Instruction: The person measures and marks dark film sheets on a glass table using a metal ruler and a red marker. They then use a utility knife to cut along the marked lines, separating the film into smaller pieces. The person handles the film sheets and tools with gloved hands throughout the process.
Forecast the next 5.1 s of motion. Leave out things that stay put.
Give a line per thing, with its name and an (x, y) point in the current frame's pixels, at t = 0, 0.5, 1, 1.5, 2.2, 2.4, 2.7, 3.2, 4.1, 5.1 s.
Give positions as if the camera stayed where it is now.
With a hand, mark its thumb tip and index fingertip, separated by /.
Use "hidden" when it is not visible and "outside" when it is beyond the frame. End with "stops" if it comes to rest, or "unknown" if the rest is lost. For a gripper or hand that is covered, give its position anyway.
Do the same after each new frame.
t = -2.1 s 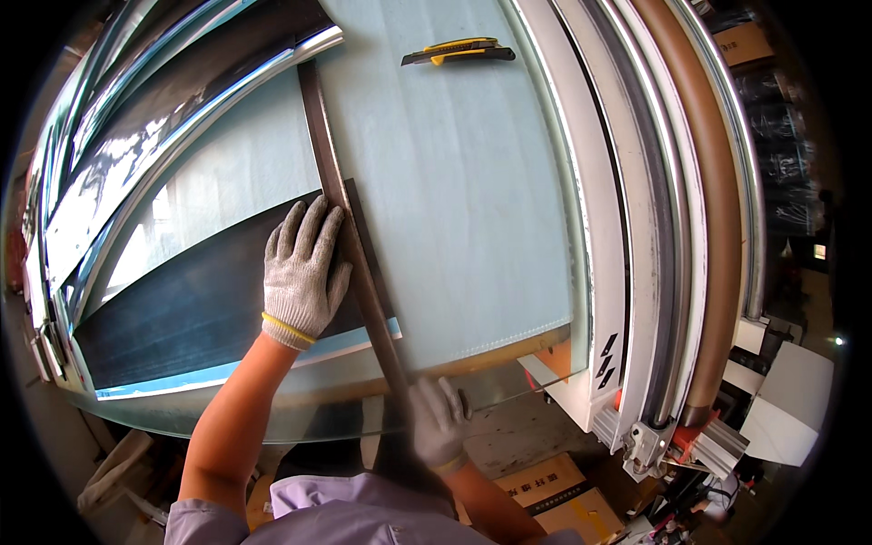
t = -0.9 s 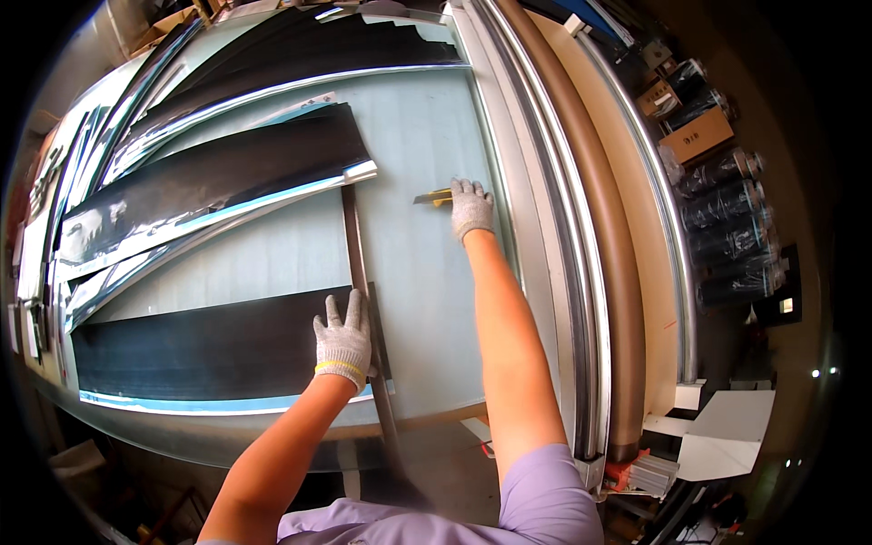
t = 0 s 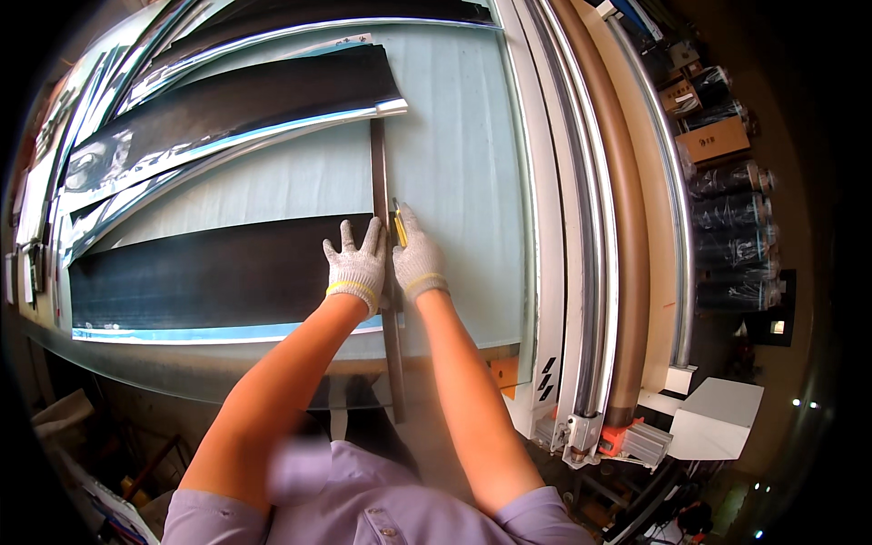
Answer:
yellow and black utility knife: (401, 230) (395, 260) (404, 347) (424, 344) (401, 319) (407, 361) (424, 326) (396, 268) (401, 208) (481, 316)
right hand: (403, 249)/(404, 207) (399, 278)/(401, 239) (405, 367)/(413, 323) (425, 356)/(429, 314) (401, 334)/(406, 289) (406, 383)/(413, 339) (423, 343)/(426, 300) (400, 289)/(400, 247) (405, 230)/(409, 194) (470, 334)/(490, 304)

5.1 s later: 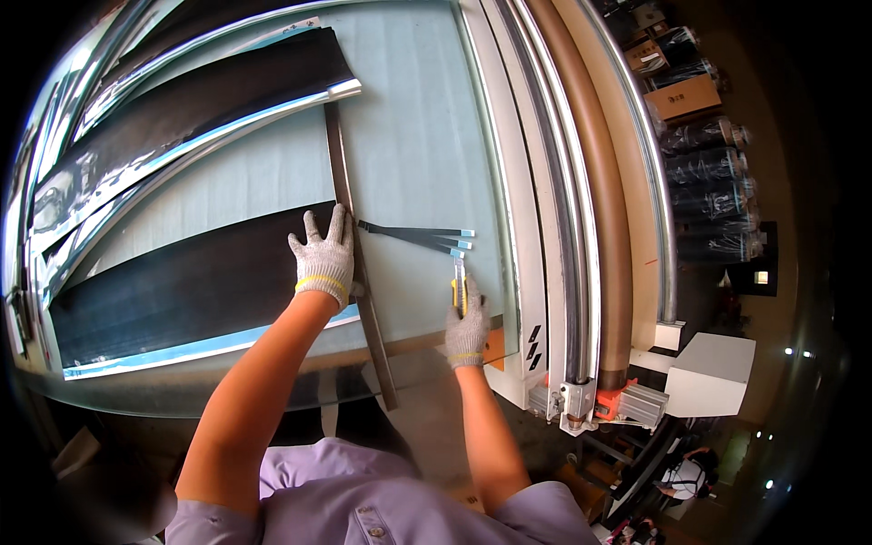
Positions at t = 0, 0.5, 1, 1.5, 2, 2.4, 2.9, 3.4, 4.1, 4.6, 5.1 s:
long metal ruler: (347, 236) (346, 232) (401, 182) (414, 169) (413, 167) (363, 197) stops
dark film sheet with blue edge: (198, 296) (197, 291) (187, 317) (178, 342) (178, 342) (178, 342) (108, 313) (124, 301) (124, 301) (147, 273) (161, 263)
dark film sheet with blue edge: (188, 116) (188, 116) (188, 116) (167, 118) (166, 165) (162, 257) (185, 238) (197, 379) (213, 335) (208, 345) (202, 347)
bunch of thin dark film strips: (420, 237) (420, 237) (438, 224) (449, 217) stops
right hand: (450, 310)/(467, 278) (374, 333)/(397, 308) (418, 288)/(436, 273) (430, 275)/(446, 264) (431, 274)/(445, 260) (410, 250)/(386, 254) (397, 266)/(407, 272) (400, 305)/(408, 301) (407, 296)/(412, 289) (399, 301)/(416, 291) (405, 302)/(412, 304)

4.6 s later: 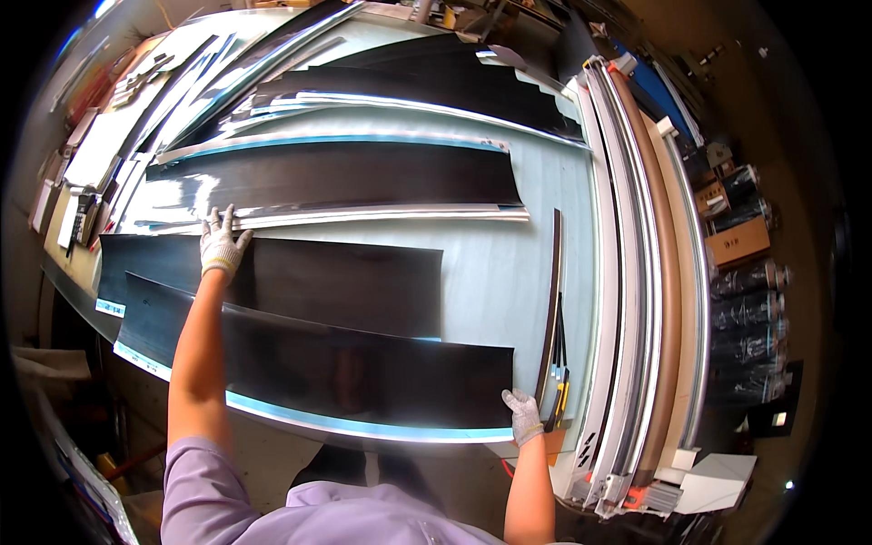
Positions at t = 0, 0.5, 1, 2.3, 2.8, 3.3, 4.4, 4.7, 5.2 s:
dark film sheet with blue edge: (266, 279) (272, 275) (272, 275) (272, 279) (257, 281) (257, 278) (357, 264) (401, 138) (408, 169)
dark film sheet with blue edge: (307, 371) (333, 375) (316, 392) (320, 379) (311, 380) (306, 377) (323, 372) stops
stack of dark film sheets with blue and silver edges: (334, 180) (334, 180) (334, 180) (334, 180) (334, 180) (334, 180) (334, 180) (334, 180) (295, 208)
left hand: (253, 235)/(234, 206) (214, 356)/(178, 348) (214, 372)/(183, 360) (185, 382)/(178, 383) (185, 381)/(163, 383) (255, 367)/(230, 338) (241, 271)/(239, 249) (332, 238)/(324, 186) (317, 238)/(328, 220)
right hand: (505, 393)/(513, 389) (511, 395)/(515, 398) (523, 402)/(524, 403) (446, 302)/(462, 296) (420, 285)/(437, 273) (406, 272)/(414, 261) (558, 323)/(554, 315) (581, 294)/(568, 299) (574, 288)/(564, 289)

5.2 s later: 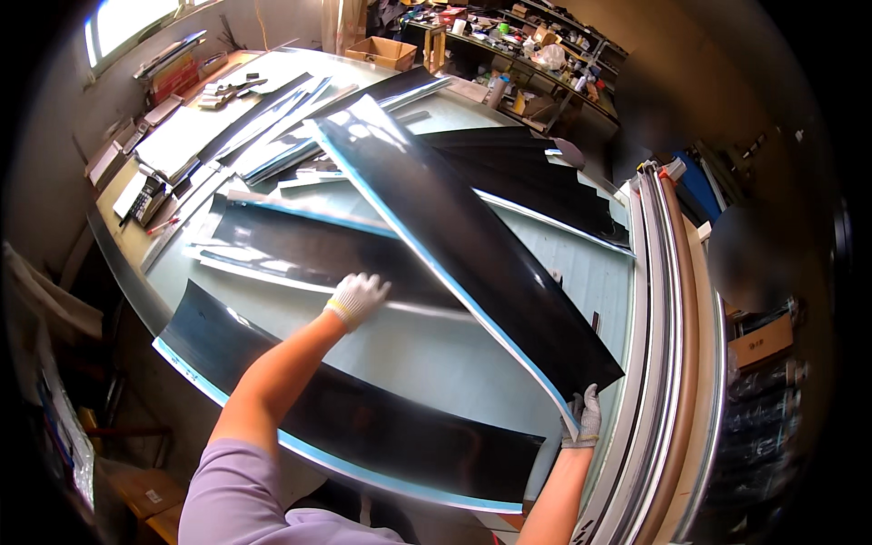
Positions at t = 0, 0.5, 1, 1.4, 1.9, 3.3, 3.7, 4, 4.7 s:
long metal ruler: (595, 334) (595, 334) (595, 334) (595, 334) (602, 425) (622, 467) (625, 466) (623, 465) (610, 460)
dark film sheet with blue edge: (463, 252) (446, 217) stops
dark film sheet with blue edge: (341, 416) (341, 416) (367, 432) (371, 415) (393, 422) (442, 430) (442, 430) (442, 430) (430, 424)
stack of dark film sheets with blue and silver edges: (347, 262) (397, 302) (406, 302) (423, 293) stops
left hand: (370, 299)/(383, 285) (337, 333)/(356, 308) (331, 341)/(348, 311) (349, 363)/(356, 333) (502, 450)/(514, 424) (509, 440)/(530, 413) (509, 441)/(529, 413) (510, 442)/(531, 414) (518, 439)/(535, 415)
right hand: (593, 383)/(584, 383) (570, 336)/(565, 334) (451, 455)/(473, 439) (456, 441)/(476, 426) (522, 492)/(541, 488) (476, 530)/(491, 518) (481, 530)/(493, 518) stops

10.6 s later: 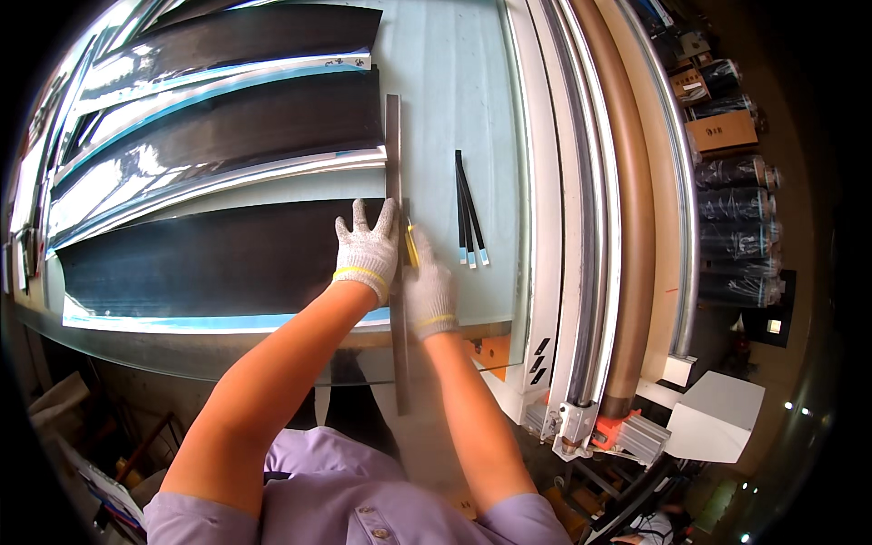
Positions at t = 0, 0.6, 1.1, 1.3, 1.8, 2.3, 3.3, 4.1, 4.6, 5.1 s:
yellow and black utility knife: (411, 247) (415, 358) (432, 214) (412, 237) (416, 364) (416, 203) (438, 219) (443, 318) (514, 285) (514, 285)
bunch of thin dark film strips: hidden hidden hidden hidden hidden hidden hidden (438, 272) (467, 282) (467, 282)
left hand: (383, 266)/(395, 210) (388, 284)/(396, 212) (391, 287)/(399, 210) (385, 285)/(395, 210) (391, 292)/(395, 212) (390, 283)/(397, 214) stops
right hand: (409, 270)/(419, 227) (411, 381)/(422, 342) (431, 240)/(438, 201) (413, 259)/(419, 216) (413, 389)/(423, 350) (418, 226)/(424, 190) (432, 245)/(442, 202) (435, 333)/(451, 298) (462, 298)/(481, 286) (399, 380)/(430, 364)

